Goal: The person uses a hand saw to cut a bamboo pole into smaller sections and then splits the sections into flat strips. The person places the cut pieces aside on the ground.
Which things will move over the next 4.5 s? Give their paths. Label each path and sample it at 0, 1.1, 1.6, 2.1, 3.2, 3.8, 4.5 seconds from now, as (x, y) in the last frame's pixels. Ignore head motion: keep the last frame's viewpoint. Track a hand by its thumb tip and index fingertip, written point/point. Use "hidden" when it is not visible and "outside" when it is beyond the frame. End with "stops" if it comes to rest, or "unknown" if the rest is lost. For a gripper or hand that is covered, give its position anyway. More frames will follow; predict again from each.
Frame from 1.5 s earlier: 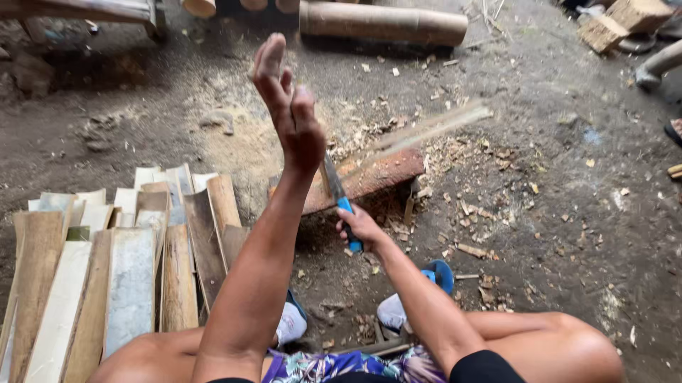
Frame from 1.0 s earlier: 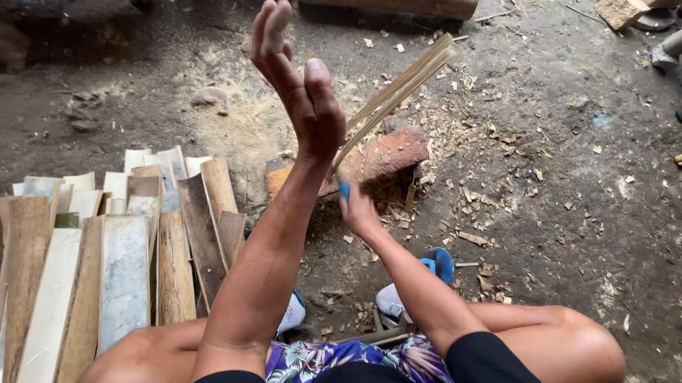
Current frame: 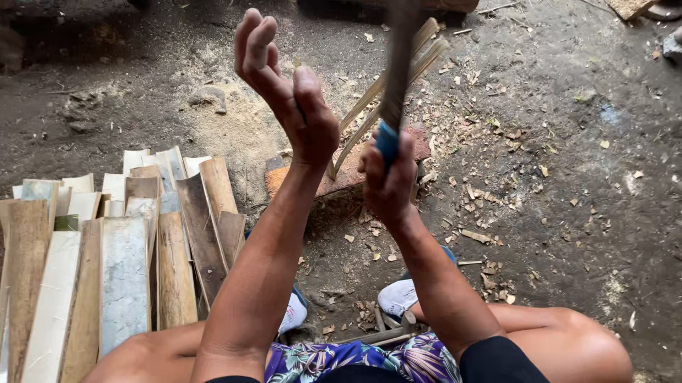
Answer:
machete with blue handle: (396, 80) (331, 147) (361, 191) (347, 201) (342, 186) (318, 126) (344, 176)
long split bamboo slat: hidden (322, 168) (313, 166) (298, 158) (316, 152) (311, 141) (305, 143)
left hand: (308, 70)/(278, 28) (312, 143)/(308, 135) (300, 139)/(302, 134) (266, 116)/(273, 124) (320, 116)/(299, 101) (301, 94)/(284, 100) (292, 119)/(284, 124)
right hand: (376, 158)/(378, 151) (378, 247)/(373, 255) (371, 220)/(375, 242) (348, 210)/(347, 225) (356, 215)/(358, 235) (341, 213)/(342, 224) (359, 210)/(361, 232)

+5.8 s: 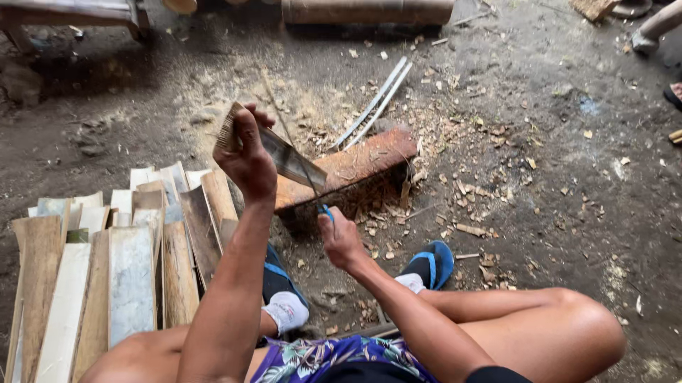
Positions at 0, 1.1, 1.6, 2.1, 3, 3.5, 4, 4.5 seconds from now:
machete with blue handle: (297, 154) (305, 134) (315, 145) (344, 179) (346, 149) (310, 147) (320, 159) (304, 143)
long split bamboo slat: (277, 152) (287, 134) (280, 128) (299, 100) (278, 248) (297, 256) stops
left hand: (244, 112)/(253, 102) (291, 115)/(252, 82) (275, 95)/(209, 89) (299, 91)/(304, 93) (300, 196)/(304, 189) (311, 193)/(313, 190) stops
right hand: (327, 217)/(329, 226) (338, 205)/(339, 222) (334, 202)/(334, 219) (355, 209)/(359, 233) (356, 194)/(364, 191) (333, 192)/(339, 184) (337, 197)/(343, 194) (334, 194)/(340, 189)

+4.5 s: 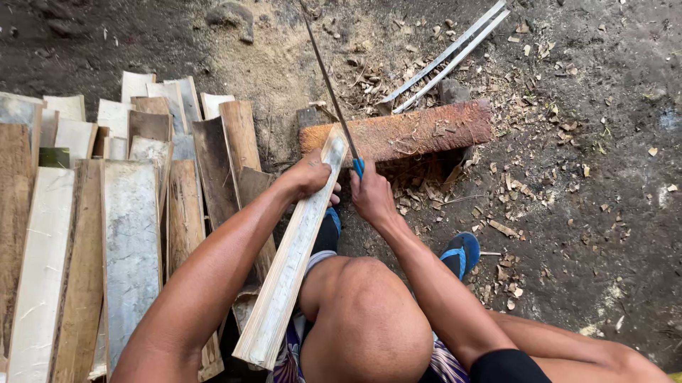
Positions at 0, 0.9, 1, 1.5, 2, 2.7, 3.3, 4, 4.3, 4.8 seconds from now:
machete with blue handle: (331, 94) (344, 123) (344, 123) (333, 116) (335, 105) (324, 119) (333, 110) (365, 125) (381, 112) (375, 93)
long split bamboo slat: (298, 239) (230, 207) (212, 175) (207, 132) (207, 149) (209, 148) (215, 168) (279, 214) (316, 190) (328, 197)
left hand: (329, 167)/(327, 160) (316, 168)/(310, 164) (305, 163)/(297, 166) (297, 152)/(299, 147) (290, 156)/(295, 152) (294, 159)/(297, 156) (292, 165)/(301, 160) (317, 189)/(326, 170) (316, 202)/(324, 166) (334, 201)/(329, 170)
right hand: (355, 172)/(363, 166) (359, 184)/(368, 181) (361, 185)/(369, 180) (356, 178)/(361, 178) (359, 180)/(366, 177) (355, 184)/(364, 180) (356, 182)/(363, 181) (368, 188)/(373, 186) (370, 180)/(374, 179) (360, 173)/(368, 169)

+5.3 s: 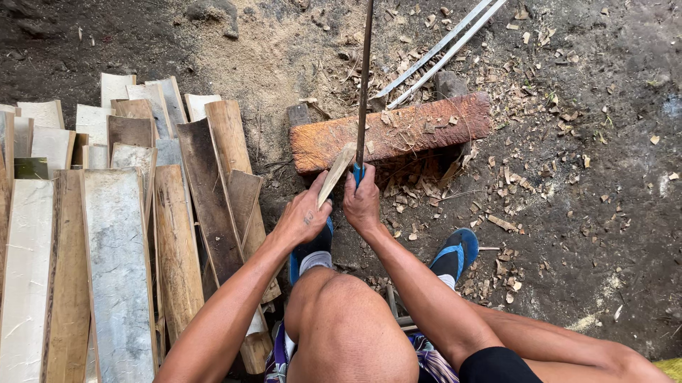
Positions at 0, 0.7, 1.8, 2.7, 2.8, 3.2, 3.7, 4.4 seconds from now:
machete with blue handle: (364, 85) (347, 87) (322, 103) (324, 114) (324, 115) (319, 121) (325, 119) (335, 99)
long split bamboo slat: (320, 199) (311, 195) (298, 190) (198, 130) (199, 128) (199, 135) (211, 158) (212, 170)
left hand: (325, 205)/(321, 169) (315, 202)/(314, 164) (302, 210)/(307, 174) (277, 146)/(309, 140) (278, 147)/(310, 140) (277, 144)/(312, 138) (285, 150)/(313, 140) (273, 155)/(301, 139)
right hand: (349, 173)/(358, 168) (343, 168)/(350, 170) (353, 178)/(358, 183) (362, 173)/(371, 169) (361, 174)/(370, 169) (365, 174)/(378, 171) (367, 170)/(377, 163) (357, 166)/(361, 171)

